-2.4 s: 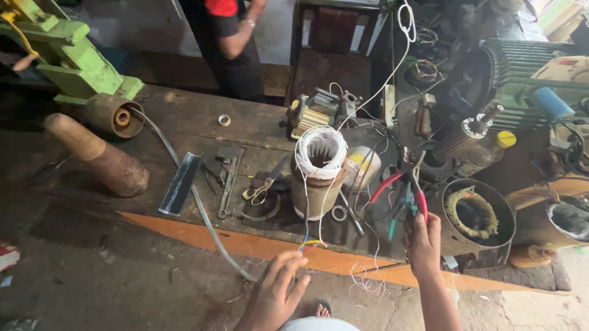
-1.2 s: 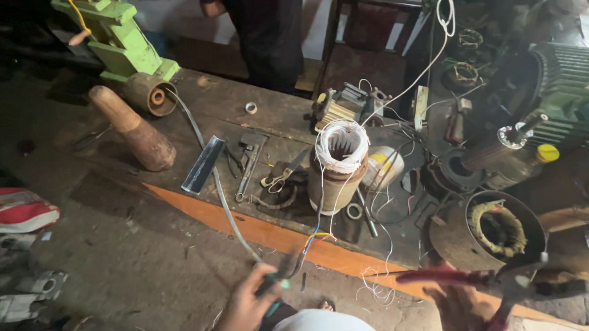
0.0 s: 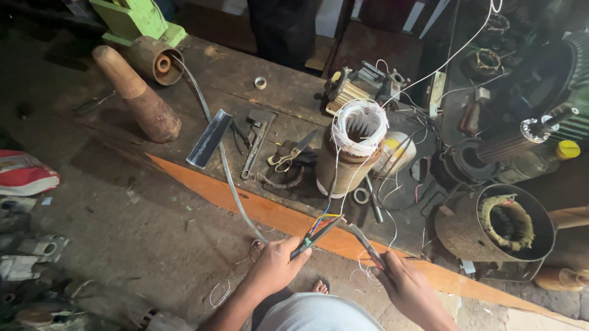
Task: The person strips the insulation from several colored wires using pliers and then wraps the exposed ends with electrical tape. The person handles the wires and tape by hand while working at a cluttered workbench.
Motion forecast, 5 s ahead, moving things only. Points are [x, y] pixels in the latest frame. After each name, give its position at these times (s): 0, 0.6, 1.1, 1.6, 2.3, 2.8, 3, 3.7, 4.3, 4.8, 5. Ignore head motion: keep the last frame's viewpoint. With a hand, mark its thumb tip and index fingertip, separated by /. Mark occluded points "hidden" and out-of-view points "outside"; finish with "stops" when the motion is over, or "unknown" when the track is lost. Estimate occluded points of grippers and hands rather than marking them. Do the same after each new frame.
red-handled pliers: [374, 254] [373, 246] [374, 263] [374, 264] [372, 253] [381, 267] [384, 270] [373, 264] [375, 265] [375, 248] [375, 251]
left hand: [309, 250]/[297, 252] [310, 248]/[298, 248] [308, 248]/[297, 246] [308, 249]/[294, 250] [309, 252]/[295, 252] [308, 244]/[295, 243] [306, 247]/[291, 248] [296, 244]/[292, 243] [307, 245]/[294, 244] stops
right hand: [377, 272]/[385, 265] [377, 261]/[383, 253] [375, 292]/[377, 259] [376, 269]/[378, 254] [374, 267]/[383, 257] [386, 277]/[380, 272] [389, 284]/[387, 272] [370, 290]/[368, 276] [370, 271]/[370, 255] [377, 268]/[385, 259] [377, 264]/[387, 259]

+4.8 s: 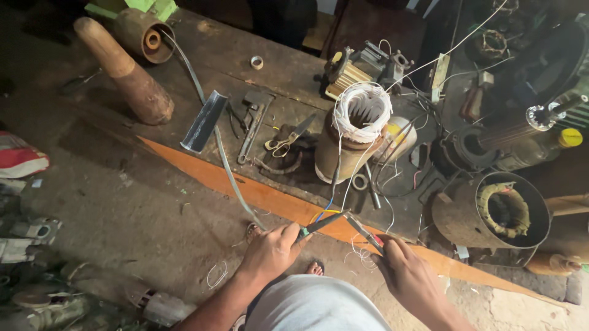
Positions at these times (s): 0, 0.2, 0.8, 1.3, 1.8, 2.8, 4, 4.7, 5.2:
red-handled pliers: [375, 241] [376, 243] [415, 227] [404, 186] stops
teal-handled needle-nose pliers: [306, 231] [306, 230] [283, 245] [281, 154] [273, 148] stops
roll of black electrical tape: [360, 182] [360, 182] [360, 182] [360, 182] [372, 184] [383, 174] [377, 156] [388, 174] [366, 178]
grey cable with colored wire ends: [318, 218] [319, 217] [318, 216] [318, 216] [323, 209] [323, 215] [281, 187] [295, 188] [297, 195]
left hand: [307, 238]/[292, 237] [305, 239]/[295, 236] [287, 248]/[276, 245] [283, 164]/[275, 155] [326, 209]/[321, 196] [324, 217]/[323, 203] [310, 191]/[313, 179] [319, 181]/[319, 184] [317, 186]/[314, 190]
right hand: [376, 259]/[384, 250] [375, 255]/[386, 249] [408, 235]/[421, 229] [392, 207]/[393, 191] [371, 193]/[369, 186] [407, 196]/[367, 166] [399, 180]/[369, 153] [406, 197]/[386, 173] [376, 199]/[368, 193]

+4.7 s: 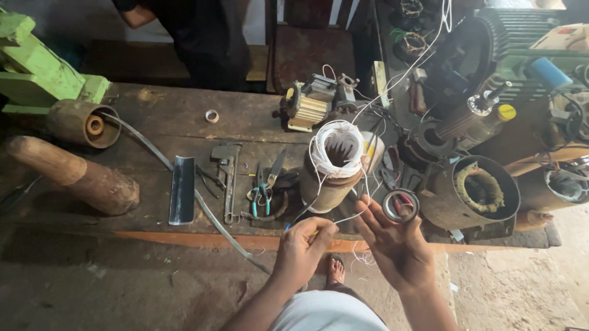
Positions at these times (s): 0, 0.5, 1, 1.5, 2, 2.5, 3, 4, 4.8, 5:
roll of black electrical tape: [400, 206] [383, 216] [341, 258] [332, 265] [328, 249] [330, 254] [328, 236] [314, 228] [328, 233] [333, 231]
grey cable with colored wire ends: [306, 235] [310, 241] [311, 244] [309, 244] [316, 249] [318, 249] [312, 253] [316, 241] [309, 240] [307, 240]
left hand: [333, 228]/[332, 228] [333, 232]/[329, 235] [323, 266]/[322, 252] [317, 260]/[312, 252] [314, 257]/[313, 239] [314, 255]/[317, 245] [324, 258]/[316, 252] [318, 242]/[311, 248] [315, 238]/[310, 239] [317, 242]/[316, 233]
right hand: [421, 219]/[392, 200] [395, 230]/[384, 225] [344, 276]/[343, 267] [339, 287]/[339, 274] [330, 264]/[325, 259] [334, 267]/[330, 263] [337, 251]/[336, 232] [327, 252]/[335, 240] [340, 242]/[346, 231] [357, 239]/[363, 228]

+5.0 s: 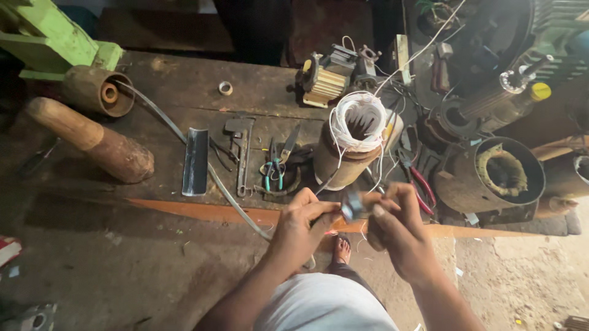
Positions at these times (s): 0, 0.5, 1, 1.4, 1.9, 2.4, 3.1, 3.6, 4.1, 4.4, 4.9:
roll of black electrical tape: [353, 207] [355, 212] [343, 198] [351, 195] [361, 218] [369, 222] [364, 201] [375, 217] [398, 210] [393, 183] [396, 174]
grey cable with colored wire ends: [326, 216] [328, 214] [332, 215] [323, 212] [333, 211] [349, 215] [362, 217] [360, 215] [343, 217] [338, 215] [325, 215]
left hand: [338, 216]/[337, 208] [340, 213]/[336, 211] [345, 210]/[336, 213] [342, 215]/[336, 207] [352, 212]/[347, 206] [367, 214]/[364, 210] [383, 210]/[369, 204] [376, 216]/[377, 202] [375, 217]/[364, 211] [365, 221]/[362, 204] [273, 188]/[273, 181]
right hand: [379, 216]/[385, 205] [364, 215]/[371, 209] [358, 219]/[365, 216] [385, 206]/[388, 199] [381, 207]/[391, 201] [380, 216]/[385, 194] [373, 220]/[367, 190] [380, 222]/[371, 216] [402, 222]/[388, 209] [394, 185]/[394, 173] [383, 199]/[385, 190]

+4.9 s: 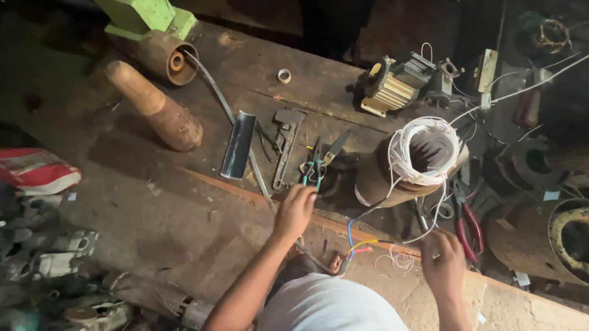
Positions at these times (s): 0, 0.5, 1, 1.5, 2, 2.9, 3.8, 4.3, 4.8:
strip of black tape: hidden hidden [332, 178] [416, 251] [428, 271] [435, 297] [445, 300] [451, 310] [438, 298]
left hand: [312, 195]/[313, 188] [347, 161]/[349, 158] [327, 176]/[325, 153] [411, 249]/[410, 241] [422, 270]/[421, 272] [430, 299]/[427, 295] [412, 308]/[409, 305] [457, 330]/[447, 312] [406, 289]/[407, 290]
right hand: [426, 239]/[431, 230] [411, 244]/[413, 236] [406, 249]/[412, 237] [418, 257]/[420, 245] [430, 283]/[434, 268] [436, 303]/[440, 292] [482, 299]/[470, 285] [453, 314]/[445, 307] [474, 310]/[466, 306]

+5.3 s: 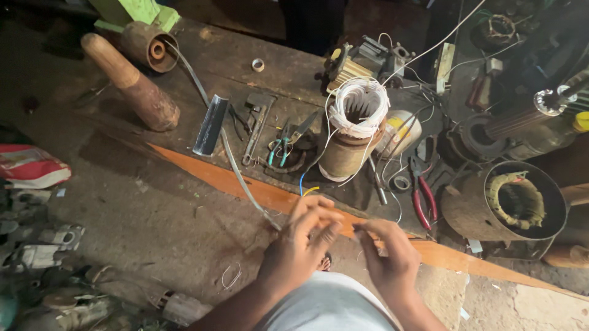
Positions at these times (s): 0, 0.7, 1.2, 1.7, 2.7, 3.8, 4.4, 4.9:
grey cable with colored wire ends: [305, 193] [309, 213] [316, 212] [318, 211] [321, 213] [313, 205] [314, 209] [306, 201]
strip of black tape: [357, 231] [368, 228] [331, 228] [329, 230] [321, 193] [321, 191] [326, 207] [318, 186]
left hand: [335, 228]/[330, 221] [305, 215]/[310, 206] [308, 209]/[308, 202] [309, 208]/[311, 202] [321, 226]/[319, 209] [313, 226]/[317, 213] [317, 214]/[325, 207] [314, 222]/[319, 200]
right hand: [363, 236]/[367, 226] [367, 203]/[363, 201] [325, 212]/[322, 207] [324, 214]/[319, 211] [337, 194]/[334, 190] [338, 196]/[333, 184] [335, 211]/[329, 211] [331, 188]/[327, 180]

